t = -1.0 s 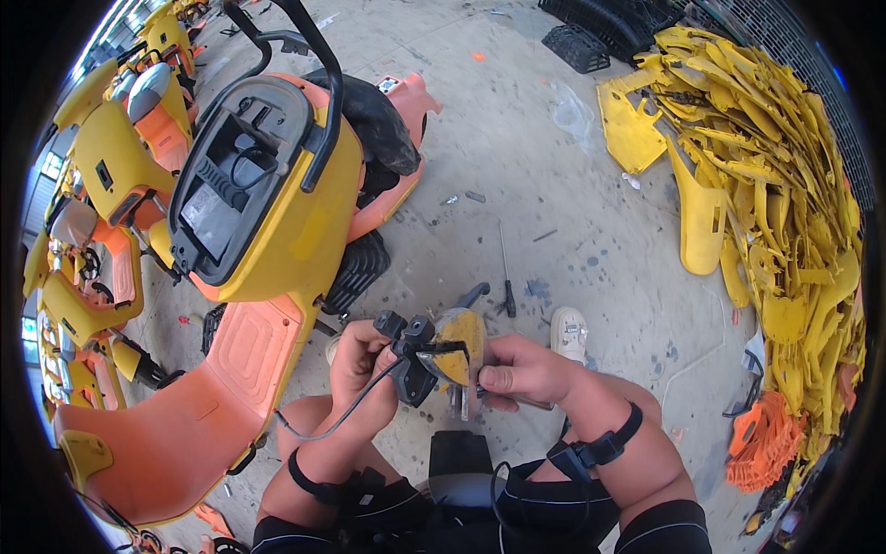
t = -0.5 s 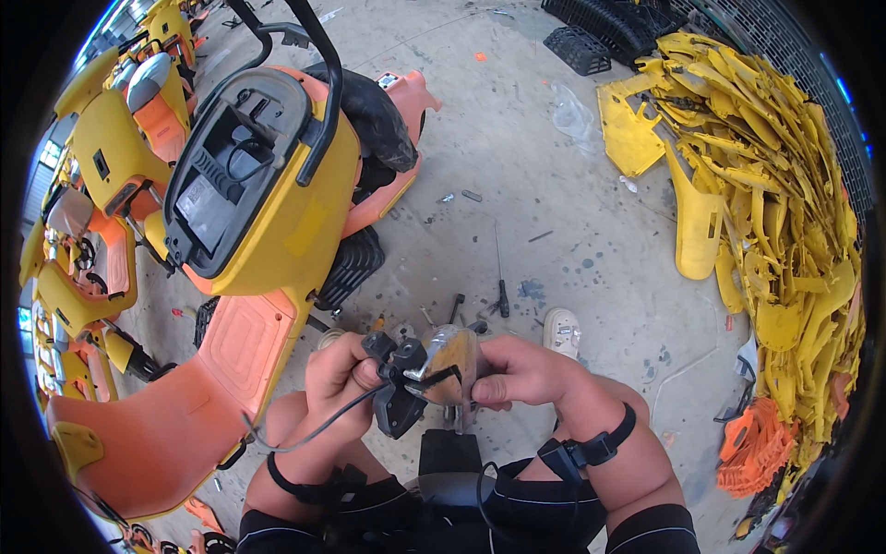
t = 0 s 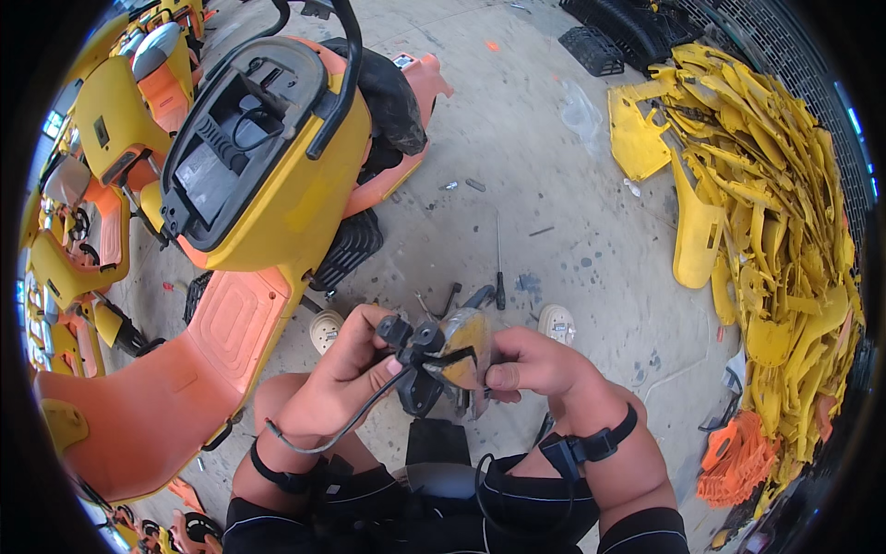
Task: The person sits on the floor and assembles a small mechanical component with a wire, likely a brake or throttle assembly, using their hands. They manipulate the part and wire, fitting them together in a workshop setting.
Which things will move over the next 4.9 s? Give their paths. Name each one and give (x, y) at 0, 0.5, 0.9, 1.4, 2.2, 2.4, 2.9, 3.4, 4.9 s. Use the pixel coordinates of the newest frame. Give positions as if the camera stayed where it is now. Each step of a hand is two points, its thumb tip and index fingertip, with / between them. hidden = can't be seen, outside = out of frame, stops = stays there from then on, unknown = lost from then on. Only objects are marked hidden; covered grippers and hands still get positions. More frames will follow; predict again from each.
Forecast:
black and metal mechanical assembly with cable: (439, 360) (464, 353) (483, 344) (480, 390) (452, 381) (447, 392) (446, 377) (443, 358) (424, 377)
left hand: (405, 355)/(406, 333) (405, 348)/(405, 333) (415, 351)/(411, 332) (426, 397)/(427, 417) (409, 372)/(409, 382) (408, 376)/(411, 394) (408, 361)/(414, 371) (408, 347)/(414, 329) (381, 365)/(381, 361)
right hand: (489, 376)/(477, 383) (512, 373)/(473, 378) (510, 373)/(469, 363) (518, 398)/(484, 379) (495, 393)/(486, 392) (496, 398)/(480, 395) (497, 393)/(482, 386) (491, 384)/(485, 385) (476, 398)/(464, 403)

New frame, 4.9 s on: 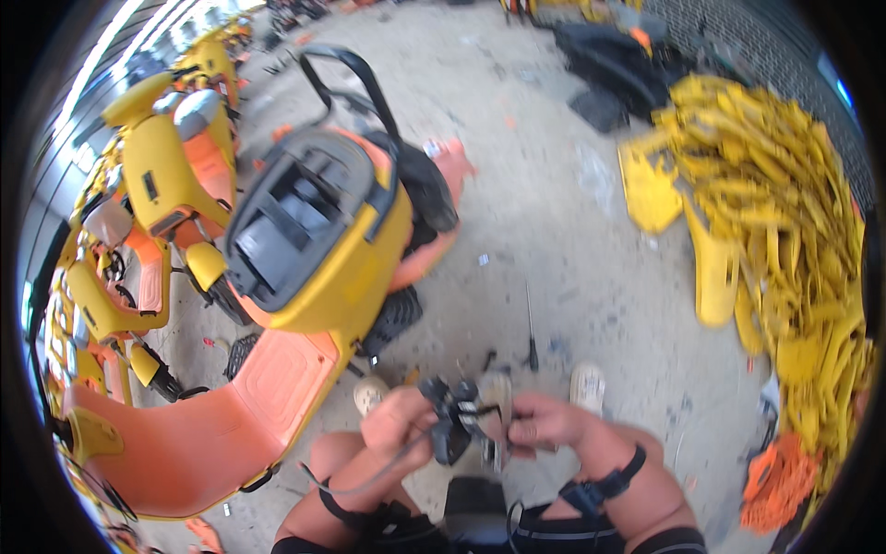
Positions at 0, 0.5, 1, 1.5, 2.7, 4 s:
black and metal mechanical assembly with cable: (468, 415) (488, 433) (469, 394) (471, 425) (475, 437) (491, 467)
left hand: (433, 406)/(434, 401) (456, 429)/(457, 438) (438, 384)/(440, 386) (445, 415)/(456, 419) (447, 424)/(458, 429) (455, 460)/(462, 466)
right hand: (511, 431)/(501, 439) (525, 436)/(519, 439) (506, 412)/(490, 427) (509, 439)/(511, 439) (509, 452)/(503, 448) (528, 467)/(518, 458)

